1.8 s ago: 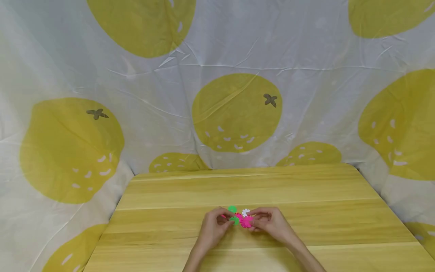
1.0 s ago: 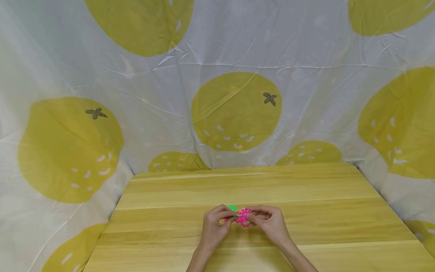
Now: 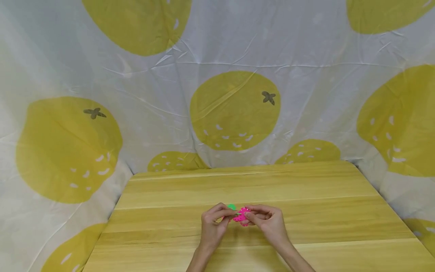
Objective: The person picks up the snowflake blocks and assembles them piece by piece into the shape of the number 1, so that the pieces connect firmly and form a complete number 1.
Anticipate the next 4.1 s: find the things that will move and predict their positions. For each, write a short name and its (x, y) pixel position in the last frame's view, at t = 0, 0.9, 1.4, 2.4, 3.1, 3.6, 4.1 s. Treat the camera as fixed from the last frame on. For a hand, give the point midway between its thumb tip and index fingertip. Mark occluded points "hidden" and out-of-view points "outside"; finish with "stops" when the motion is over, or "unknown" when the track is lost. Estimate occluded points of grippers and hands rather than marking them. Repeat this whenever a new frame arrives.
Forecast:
green snowflake block: (236, 215) hidden hidden (226, 213) (218, 214) stops
pink snowflake block: (243, 213) (242, 213) (242, 212) (235, 214) (227, 215) stops
right hand: (241, 213) (239, 212) (239, 212) (241, 208) (239, 212) (232, 218) (235, 219)

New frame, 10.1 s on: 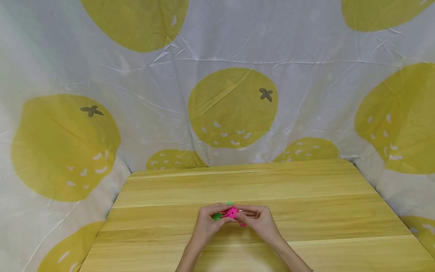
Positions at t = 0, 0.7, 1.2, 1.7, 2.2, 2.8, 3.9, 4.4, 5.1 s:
white snowflake block: (242, 209) (242, 209) (242, 209) (244, 210) (246, 218) (247, 222) (237, 211) (235, 213) (235, 216)
pink snowflake block: (243, 223) (243, 223) (243, 223) (243, 223) (244, 229) (241, 232) stops
right hand: (231, 212) (240, 213) (241, 212) (239, 211) (241, 220) (241, 223) (234, 211) (232, 213) (231, 215)

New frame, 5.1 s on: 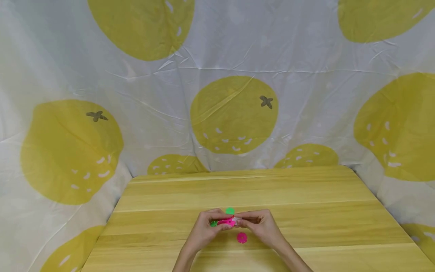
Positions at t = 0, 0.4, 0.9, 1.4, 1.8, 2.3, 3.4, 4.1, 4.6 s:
pink snowflake block: (222, 221) (222, 221) (220, 220) (222, 221) (219, 221) (214, 221) stops
pink snowflake block: (230, 222) (230, 222) (228, 219) (229, 220) (227, 220) (222, 219) stops
white snowflake block: (237, 221) (236, 220) (235, 218) (236, 216) (234, 218) (229, 218) stops
right hand: (232, 220) (232, 219) (233, 216) (235, 215) (233, 217) (235, 217) (235, 238) stops

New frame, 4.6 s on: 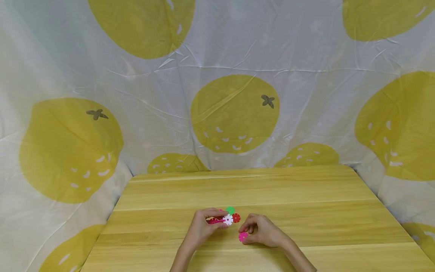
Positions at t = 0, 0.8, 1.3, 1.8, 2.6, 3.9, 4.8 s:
pink snowflake block: (243, 236) (244, 234) (243, 222) (241, 218) stops
right hand: (236, 239) (237, 237) (237, 223) (236, 219) (234, 221) (232, 223) (234, 217)

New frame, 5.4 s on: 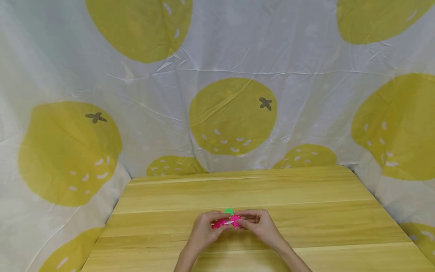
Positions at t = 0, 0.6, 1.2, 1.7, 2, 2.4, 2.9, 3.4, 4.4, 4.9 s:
pink snowflake block: (216, 226) (215, 225) (206, 221) (205, 222) (206, 222) (207, 222) stops
pink snowflake block: (222, 223) (220, 223) (211, 219) (210, 220) (210, 221) (211, 221) (214, 223) stops
white snowflake block: (228, 223) (226, 222) (216, 220) (214, 220) (214, 220) (217, 221) (219, 222) stops
pink snowflake block: (235, 221) (234, 222) (224, 220) (223, 220) (223, 220) (224, 220) (226, 222) stops
left hand: (227, 224) (227, 223) (218, 221) (216, 220) (217, 220) (219, 222) (223, 223) stops

